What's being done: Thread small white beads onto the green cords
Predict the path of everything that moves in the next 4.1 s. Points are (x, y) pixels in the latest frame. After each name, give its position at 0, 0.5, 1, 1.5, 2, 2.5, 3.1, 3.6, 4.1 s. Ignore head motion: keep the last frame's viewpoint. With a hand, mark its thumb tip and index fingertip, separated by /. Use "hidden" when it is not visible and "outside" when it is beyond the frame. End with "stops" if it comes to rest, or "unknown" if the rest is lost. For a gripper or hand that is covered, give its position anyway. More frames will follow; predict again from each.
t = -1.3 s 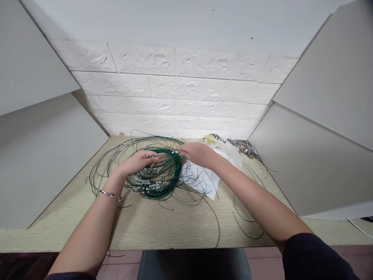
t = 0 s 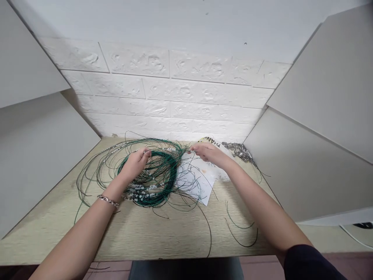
left hand: (151, 152)/(149, 158) (151, 151)/(150, 159) (158, 159)/(158, 161) (156, 157)/(154, 161) (157, 159)/(156, 164) (155, 159)/(155, 161) (168, 165)/(166, 156) (187, 162)/(187, 165) (181, 159)/(180, 164)
right hand: (191, 149)/(189, 154) (189, 152)/(189, 155) (205, 154)/(203, 156) (215, 152)/(210, 150) (167, 157)/(170, 155) (190, 154)/(192, 156) (191, 157)/(189, 159) (191, 161)/(190, 164) (208, 154)/(209, 158)

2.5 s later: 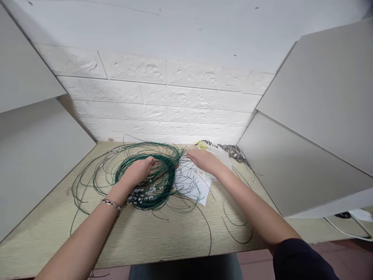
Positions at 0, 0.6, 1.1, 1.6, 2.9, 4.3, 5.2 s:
left hand: (154, 163)/(153, 165) (167, 168)/(164, 159) (185, 164)/(185, 168) (179, 162)/(178, 167) (138, 166)/(144, 167) unknown
right hand: (188, 157)/(189, 159) (189, 159)/(187, 161) (189, 163)/(188, 166) (205, 156)/(205, 160) (142, 181)/(146, 181) (189, 167)/(189, 169) (158, 166)/(156, 169)

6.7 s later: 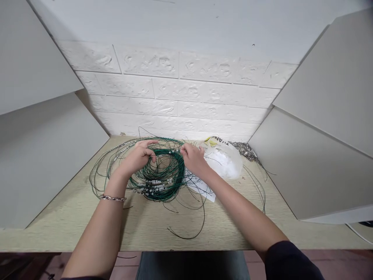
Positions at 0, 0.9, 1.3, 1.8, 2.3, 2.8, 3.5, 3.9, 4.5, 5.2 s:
left hand: (147, 157)/(154, 164) (154, 155)/(154, 158) (153, 154)/(153, 157) (150, 149)/(150, 152) (136, 142)/(138, 142) (134, 142)/(134, 142) (194, 153)/(191, 140) (211, 142)/(197, 149) (186, 109)/(179, 125) (176, 127)/(176, 121)
right hand: (184, 151)/(180, 154) (160, 156)/(159, 159) (149, 154)/(155, 155) (159, 147)/(161, 151) (162, 140)/(165, 144) (187, 151)/(188, 157) (199, 148)/(197, 153) (207, 144)/(200, 146) (210, 145)/(207, 147) (215, 145)/(212, 148)

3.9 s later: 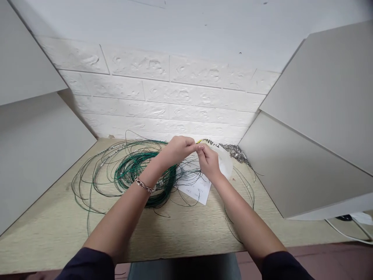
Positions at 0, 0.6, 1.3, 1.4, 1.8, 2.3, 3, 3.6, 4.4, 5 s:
left hand: (201, 146)/(187, 153) (176, 112)/(169, 129) (167, 130)/(166, 124) (184, 139)/(186, 132) (197, 152)/(194, 157) (198, 156)/(196, 160) stops
right hand: (198, 148)/(192, 150) (201, 149)/(198, 151) (206, 148)/(204, 151) (205, 150)/(202, 151) (203, 154)/(201, 156) (208, 156)/(205, 157) (205, 159)/(203, 158) (208, 157)/(202, 152) (206, 155)/(203, 155) (206, 155)/(204, 156)

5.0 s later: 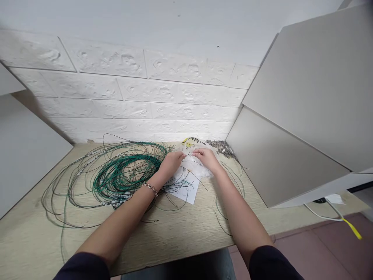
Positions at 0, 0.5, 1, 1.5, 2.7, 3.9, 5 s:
right hand: (193, 154)/(192, 155) (190, 155)/(189, 156) (196, 157)/(190, 150) (192, 156)/(189, 157) (189, 158)/(186, 155) (198, 158)/(195, 158) (186, 158)/(185, 158)

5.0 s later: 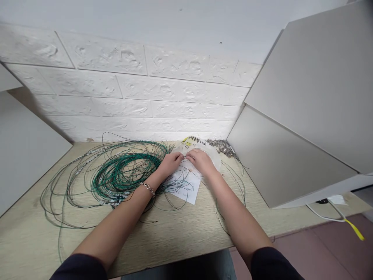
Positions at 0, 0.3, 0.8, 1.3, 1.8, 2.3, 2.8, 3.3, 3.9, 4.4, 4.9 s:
left hand: (183, 156)/(184, 161) (186, 157)/(185, 159) (183, 155)/(183, 159) (185, 156)/(186, 152) (185, 155)/(186, 157) (183, 157)/(185, 159) (181, 158)/(181, 160) stops

